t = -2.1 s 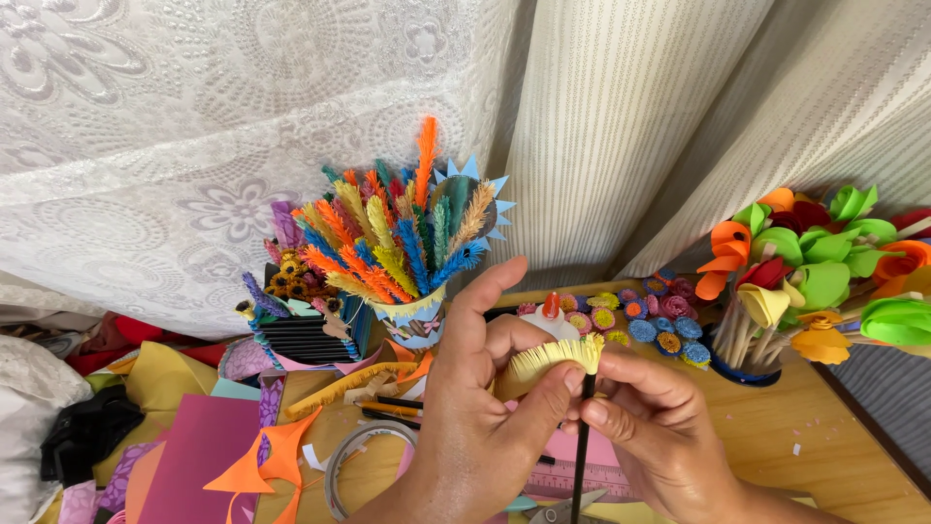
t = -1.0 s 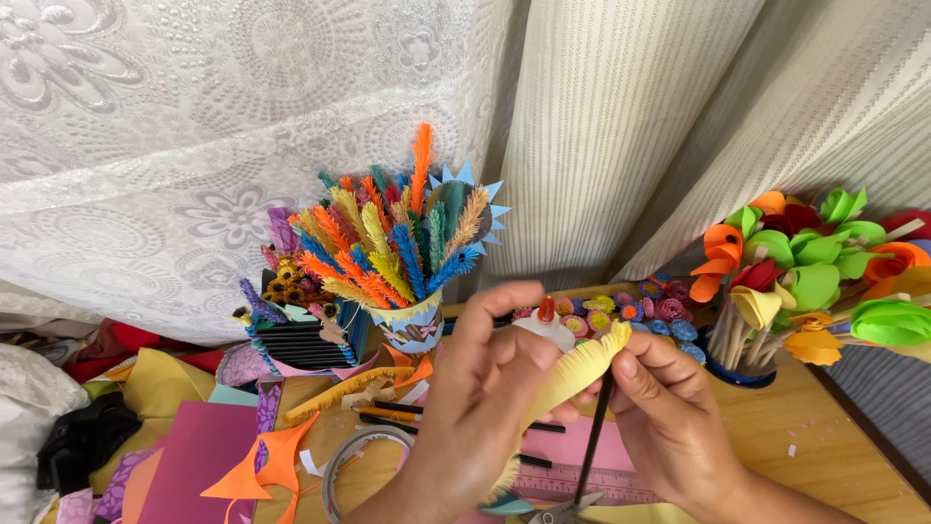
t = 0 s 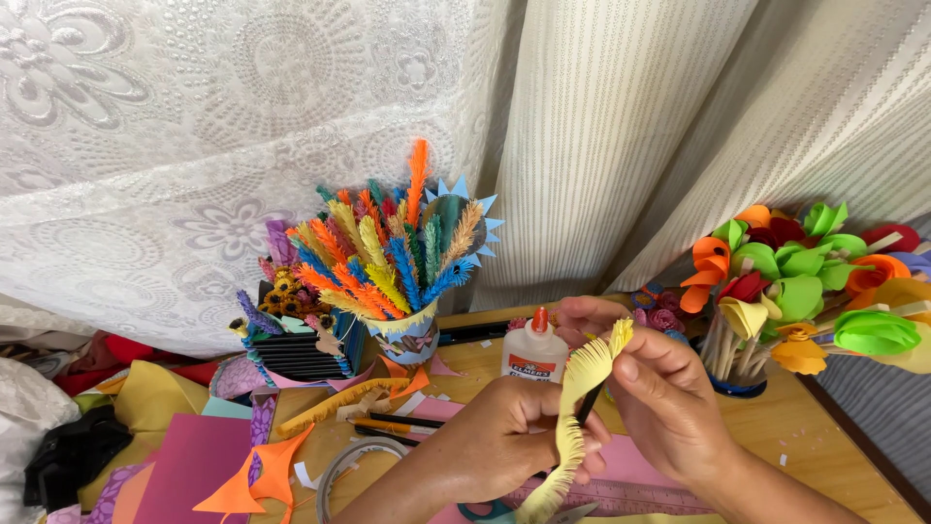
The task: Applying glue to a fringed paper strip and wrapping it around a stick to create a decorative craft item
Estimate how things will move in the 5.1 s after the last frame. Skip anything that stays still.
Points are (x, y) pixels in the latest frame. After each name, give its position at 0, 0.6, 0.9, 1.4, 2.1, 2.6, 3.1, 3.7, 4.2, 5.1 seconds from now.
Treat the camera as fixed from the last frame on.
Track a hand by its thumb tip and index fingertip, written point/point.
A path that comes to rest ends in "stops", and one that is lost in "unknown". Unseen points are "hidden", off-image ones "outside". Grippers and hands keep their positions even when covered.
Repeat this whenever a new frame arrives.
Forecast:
yellow fringed paper strip: (579, 384) (575, 359) (557, 363) (545, 366) (542, 374) (539, 371) (524, 361) (528, 348) stops
thin black stick: (586, 408) (573, 421) (567, 422) (561, 429) (569, 447) (568, 450) (563, 443) (560, 430) stops
left hand: (593, 442)/(606, 445) (556, 360)/(568, 354) (584, 382)/(562, 368) (575, 373)/(553, 378) (576, 384)/(546, 348) (573, 381)/(537, 325) (554, 371)/(515, 305) (545, 359)/(506, 293) (550, 366)/(508, 295) (560, 365)/(512, 290)
right hand: (622, 362)/(593, 362) (610, 366)/(583, 359) (597, 372)/(578, 374) (571, 407)/(570, 378) (582, 420)/(600, 377) (581, 419)/(595, 376) (564, 423)/(575, 365) (564, 404)/(577, 359) (567, 404)/(586, 361) (573, 402)/(578, 369)

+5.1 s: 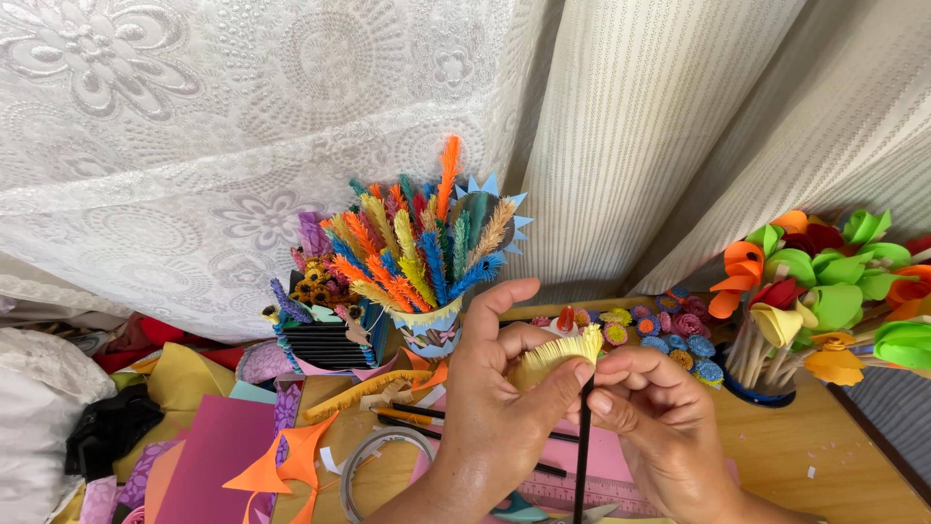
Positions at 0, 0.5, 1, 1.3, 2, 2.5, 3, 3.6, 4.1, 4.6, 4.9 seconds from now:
left hand: (587, 365)/(539, 288) (578, 360)/(530, 287) (581, 359)/(530, 286) (585, 362)/(531, 288) (579, 359)/(519, 281) stops
right hand: (597, 403)/(603, 371) (587, 404)/(606, 359) (592, 407)/(609, 354) (596, 410)/(610, 358) (586, 417)/(597, 356) (591, 414)/(602, 355) (586, 415)/(592, 359) (588, 411)/(600, 353) (592, 411)/(609, 356) (593, 409)/(608, 358) (583, 421)/(597, 368)

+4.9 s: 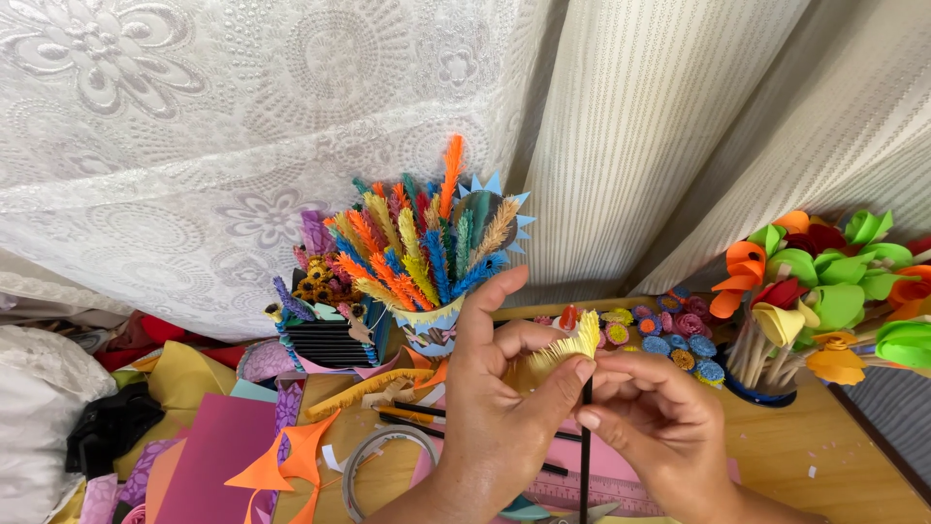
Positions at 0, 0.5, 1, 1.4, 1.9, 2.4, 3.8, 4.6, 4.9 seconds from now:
left hand: (585, 361)/(525, 275) (583, 357)/(525, 273) (585, 358)/(528, 276) (588, 364)/(531, 275) (593, 361)/(529, 276) (586, 361)/(529, 275) (595, 370)/(516, 263) (576, 364)/(513, 263) (594, 368)/(576, 339)
right hand: (586, 421)/(600, 368) (590, 411)/(604, 352) (593, 412)/(602, 359) (591, 415)/(604, 346) (587, 421)/(599, 364) (593, 416)/(609, 362) (590, 423)/(598, 367) (599, 413)/(606, 355) (597, 410)/(614, 344)

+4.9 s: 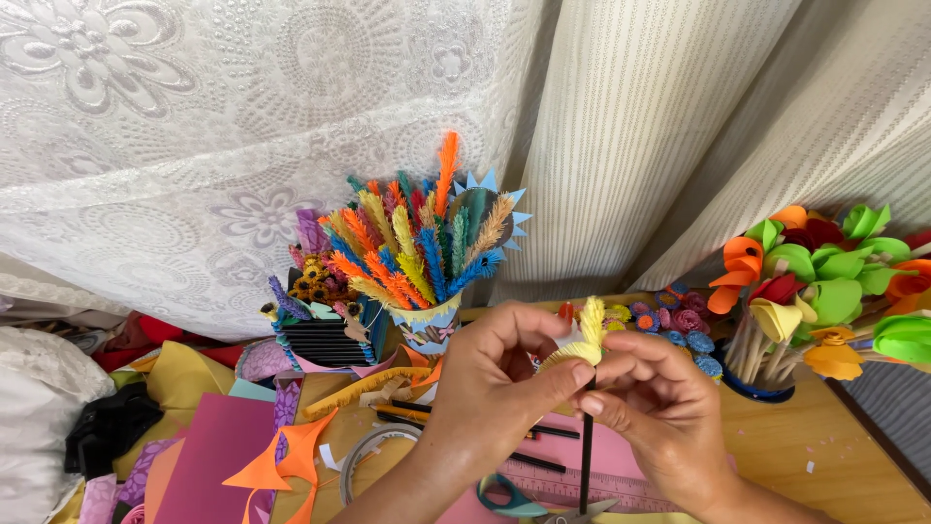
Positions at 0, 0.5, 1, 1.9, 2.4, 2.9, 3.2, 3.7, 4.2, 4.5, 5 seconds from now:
yellow fringed paper strip: (579, 349) (584, 350) (586, 347) (563, 345) (550, 331) (556, 335) (561, 339) (559, 340) stops
thin black stick: (588, 422) (630, 410) (626, 404) (618, 404) (613, 406) (612, 417) (612, 419) (612, 420) (612, 432) stops
left hand: (588, 365)/(570, 336) (577, 362)/(558, 366) (577, 364)/(564, 319) (592, 375)/(590, 347) (575, 349)/(568, 327) (575, 348)/(581, 343) (575, 351)/(573, 355) (575, 356)/(561, 337) (574, 355)/(529, 284) stops
right hand: (592, 407)/(609, 340) (634, 381)/(603, 376) (611, 375)/(594, 382) (613, 373)/(594, 349) (616, 382)/(598, 347) (601, 400)/(603, 356) (598, 397)/(598, 345) (605, 397)/(599, 345) (607, 401)/(600, 348) (612, 402)/(605, 349) (605, 411)/(608, 353)

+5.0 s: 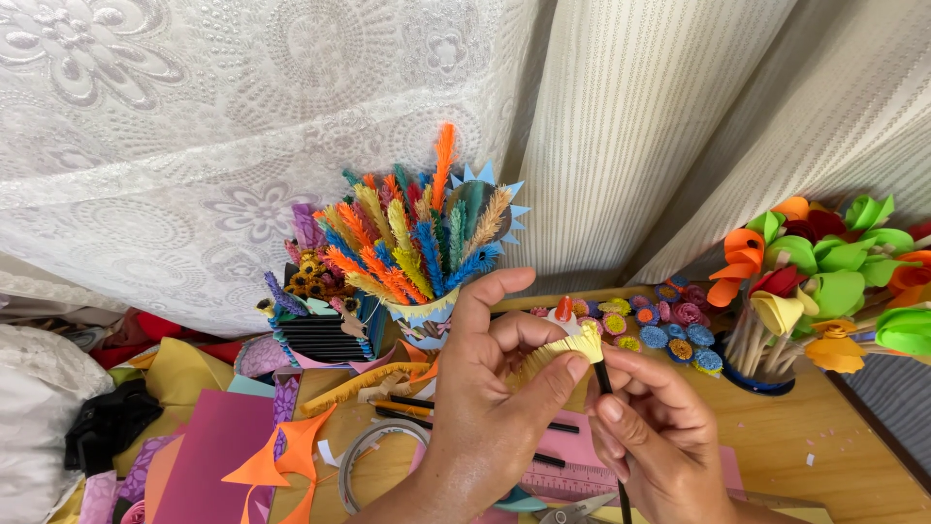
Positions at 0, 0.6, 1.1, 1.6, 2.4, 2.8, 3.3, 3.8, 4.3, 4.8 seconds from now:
thin black stick: (615, 434) (608, 434) (609, 434) (613, 433) (612, 436) (613, 437) (605, 436) (584, 438) (591, 434) (593, 433)

